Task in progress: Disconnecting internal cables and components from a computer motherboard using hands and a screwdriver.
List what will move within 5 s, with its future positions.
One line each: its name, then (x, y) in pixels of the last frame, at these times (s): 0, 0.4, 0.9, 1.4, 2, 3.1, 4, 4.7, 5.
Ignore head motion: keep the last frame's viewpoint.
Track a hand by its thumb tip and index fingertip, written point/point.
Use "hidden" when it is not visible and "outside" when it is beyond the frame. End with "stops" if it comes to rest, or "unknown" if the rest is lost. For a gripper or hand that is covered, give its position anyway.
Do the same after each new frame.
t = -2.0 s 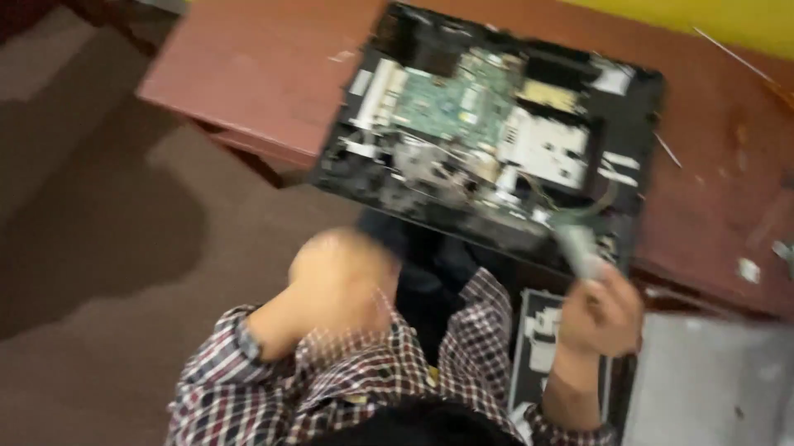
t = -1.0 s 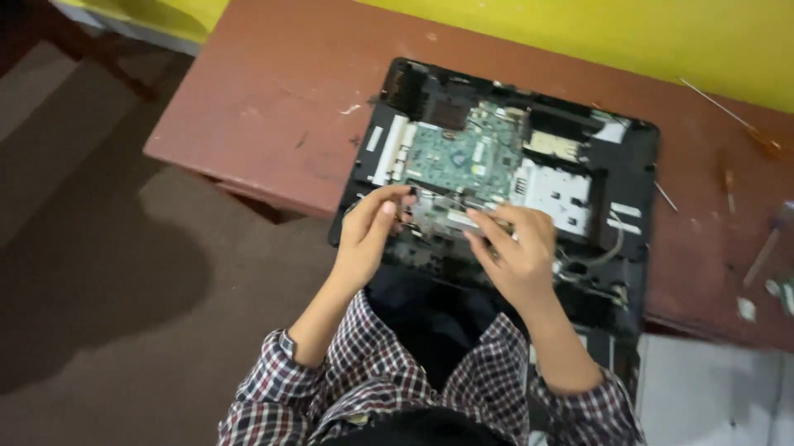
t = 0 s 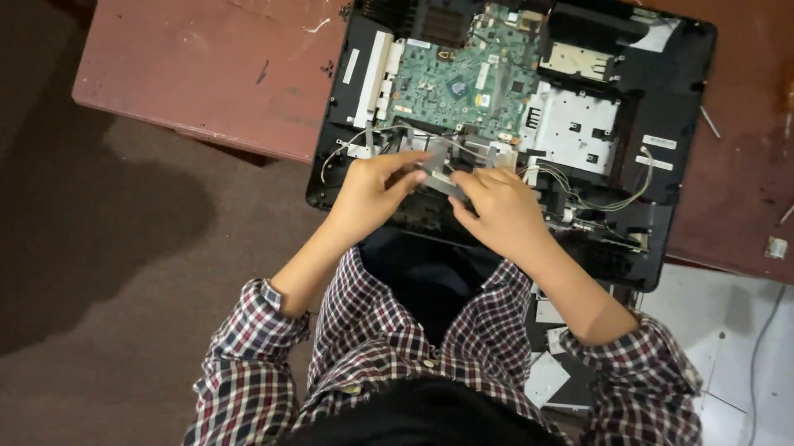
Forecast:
small narrow circuit board with white label: (444, 181) (455, 166) (432, 178) (430, 178) (434, 178) (437, 174) (436, 177) (437, 178) (444, 179)
left hand: (421, 173)/(425, 156) (406, 196)/(410, 176) (398, 208)/(396, 195) (405, 192)/(413, 184) (405, 182)/(406, 184) (462, 249)/(450, 193) (429, 246)/(424, 192) (444, 247)/(443, 187) (438, 231)/(444, 185)
right hand: (454, 201)/(453, 178) (463, 187)/(469, 166) (447, 197)/(454, 179) (448, 195)/(450, 177) (450, 190)/(453, 171) (460, 194)/(455, 176) (456, 192)/(456, 178) (458, 191)/(456, 176) (466, 197)/(465, 167)

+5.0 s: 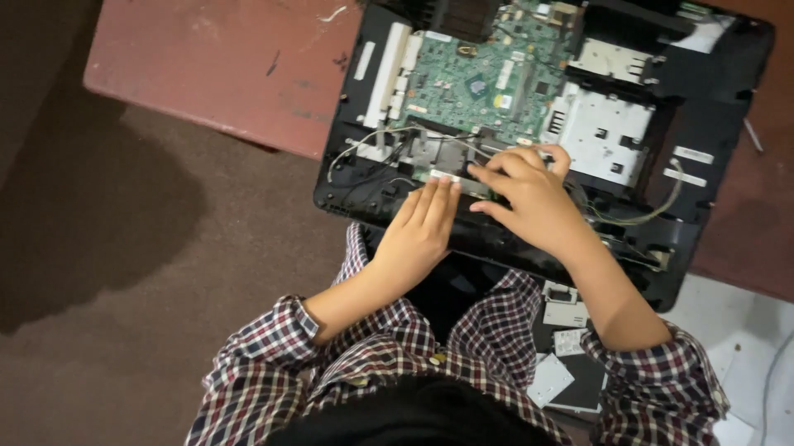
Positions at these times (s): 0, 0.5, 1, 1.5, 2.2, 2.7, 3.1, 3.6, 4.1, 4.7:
long orange-handled screwdriver: (754, 136) (754, 136) (754, 136) outside outside outside (768, 269) (684, 261) (641, 210) (592, 187)
left hand: (445, 234)/(454, 189) (443, 211)/(456, 188) (433, 209)/(454, 185) (432, 212)/(453, 186) (434, 214)/(454, 187) (469, 259)/(455, 184) (479, 217)/(489, 177) (469, 199)/(474, 191) (453, 205)/(453, 205) (438, 207)/(438, 192)
right hand: (476, 203)/(477, 172) outside outside outside outside outside (585, 202)/(575, 197) (533, 203)/(521, 200) (498, 202)/(488, 203) (478, 194)/(469, 195)

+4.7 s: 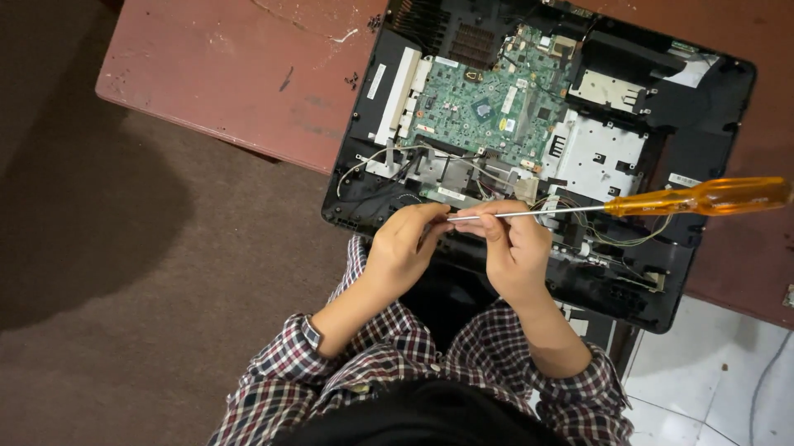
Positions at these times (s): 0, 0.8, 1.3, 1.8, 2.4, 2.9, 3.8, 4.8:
small narrow circuit board with white label: (453, 197) (453, 197) (446, 196) (441, 199) (437, 199) (440, 201) (450, 207) (450, 207)
long orange-handled screwdriver: (608, 208) (635, 202) (562, 152) (533, 163) (513, 172) (470, 176) (465, 166) (454, 176)
left hand: (447, 223)/(448, 208) (447, 224)/(438, 202) (470, 261)/(475, 214) (466, 242)/(470, 221) (465, 237)/(471, 220) (478, 284)/(470, 235) (436, 179)/(464, 160) (456, 196)/(456, 171)
right hand: (489, 212)/(480, 213) (506, 197)/(496, 197) (461, 171)/(456, 172) (443, 181)/(437, 182) (438, 188)/(435, 186) (428, 188)/(443, 200) (505, 180)/(484, 150) (452, 218)/(447, 158)

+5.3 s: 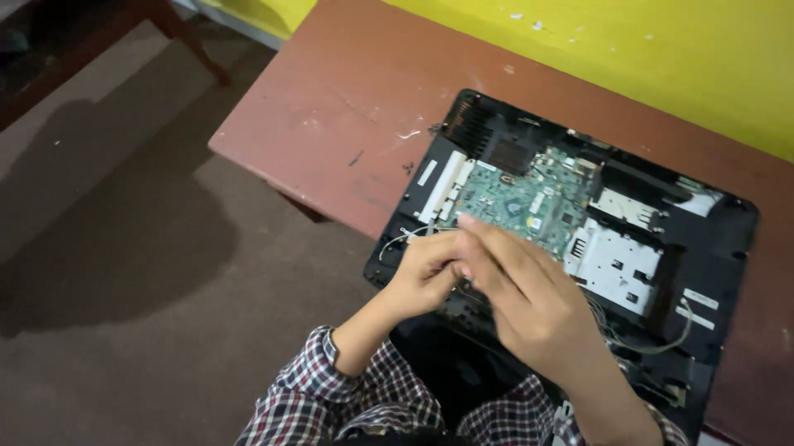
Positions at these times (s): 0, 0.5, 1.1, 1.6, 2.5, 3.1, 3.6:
left hand: (469, 267)/(478, 258) (467, 264)/(481, 258) (454, 268)/(476, 254) (453, 267)/(467, 269) (452, 253)/(460, 263) (465, 269)/(470, 269) (462, 281)/(477, 269)
right hand: (478, 280)/(463, 237) (489, 284)/(498, 242) (474, 291)/(463, 256) (482, 274)/(468, 255) (475, 280)/(472, 236) (493, 290)/(471, 254) (472, 294)/(474, 266)

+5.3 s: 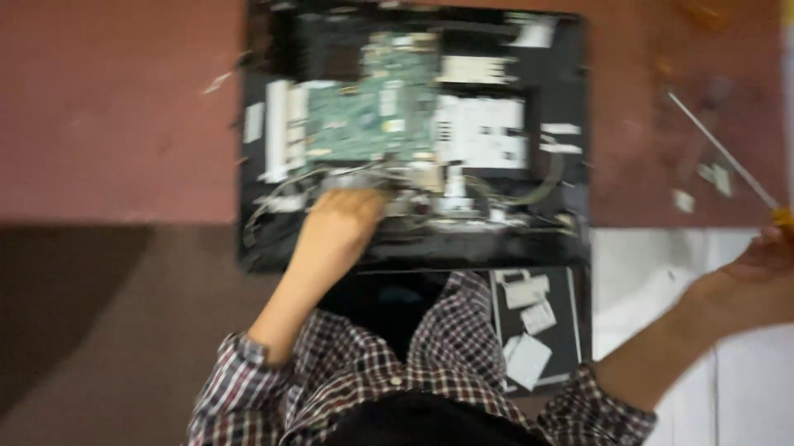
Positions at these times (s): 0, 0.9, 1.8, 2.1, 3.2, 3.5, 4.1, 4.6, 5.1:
small narrow circuit board with white label: hidden (389, 207) (373, 213) (367, 216) hidden hidden (352, 204) (370, 200) (370, 200)
long orange-handled screwdriver: (769, 204) (737, 231) (533, 234) (512, 238) (499, 257) (509, 247) (504, 152) (543, 164) (577, 165)
bundle of thin wires with white connector: (521, 201) (521, 201) (521, 201) (521, 201) (521, 201) (521, 201) (521, 201) (521, 201) (429, 211)
left hand: (383, 220)/(385, 207) (387, 214)/(388, 196) (376, 224)/(386, 211) (349, 225)/(355, 217) (337, 235)/(348, 227) (345, 233)/(350, 183) (403, 247)/(388, 219) (374, 198)/(383, 189) (398, 163)/(402, 157)
right hand: outside (787, 263)/(776, 274) (620, 247)/(603, 228) (601, 248)/(589, 228) (469, 248)/(448, 245) (486, 236)/(468, 235) (467, 165)/(451, 177) (510, 169)/(483, 175) (547, 164)/(517, 164)

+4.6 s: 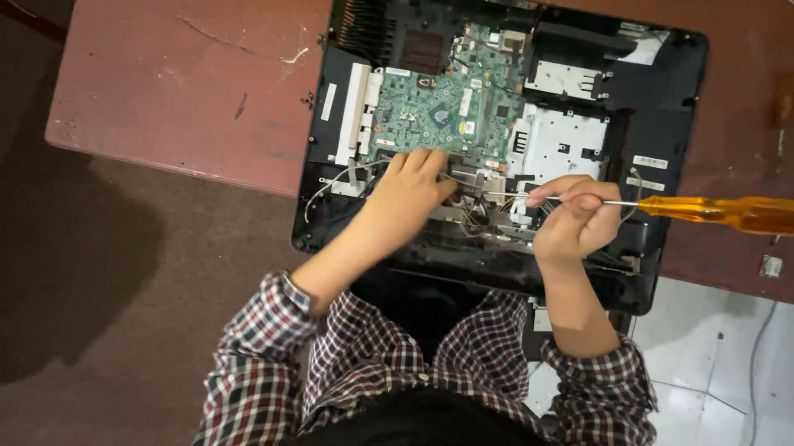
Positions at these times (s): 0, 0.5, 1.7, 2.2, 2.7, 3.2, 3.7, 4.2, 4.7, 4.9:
small narrow circuit board with white label: (447, 213) (447, 213) (447, 213) (447, 213) (433, 204) stops
long orange-handled screwdriver: (639, 204) (678, 214) (719, 212) (635, 176) (577, 180) (587, 158) (585, 158) (583, 170) (575, 174) (570, 175)
bundle of thin wires with white connector: (627, 213) (491, 224) (571, 48) (560, 91) stops
left hand: (437, 199)/(449, 192) (469, 168)/(476, 163) (511, 41)/(524, 34) (426, 196)/(440, 186) (454, 246)/(450, 218) (449, 233)/(448, 216) stops
right hand: (600, 203)/(564, 201) (644, 205)/(604, 197) (680, 206)/(641, 195) (595, 185)/(561, 189) (529, 184)/(513, 195) (550, 166)/(527, 184) (549, 165)/(527, 184) (543, 175)/(522, 191) (533, 177)/(515, 193) (525, 179)/(509, 192)

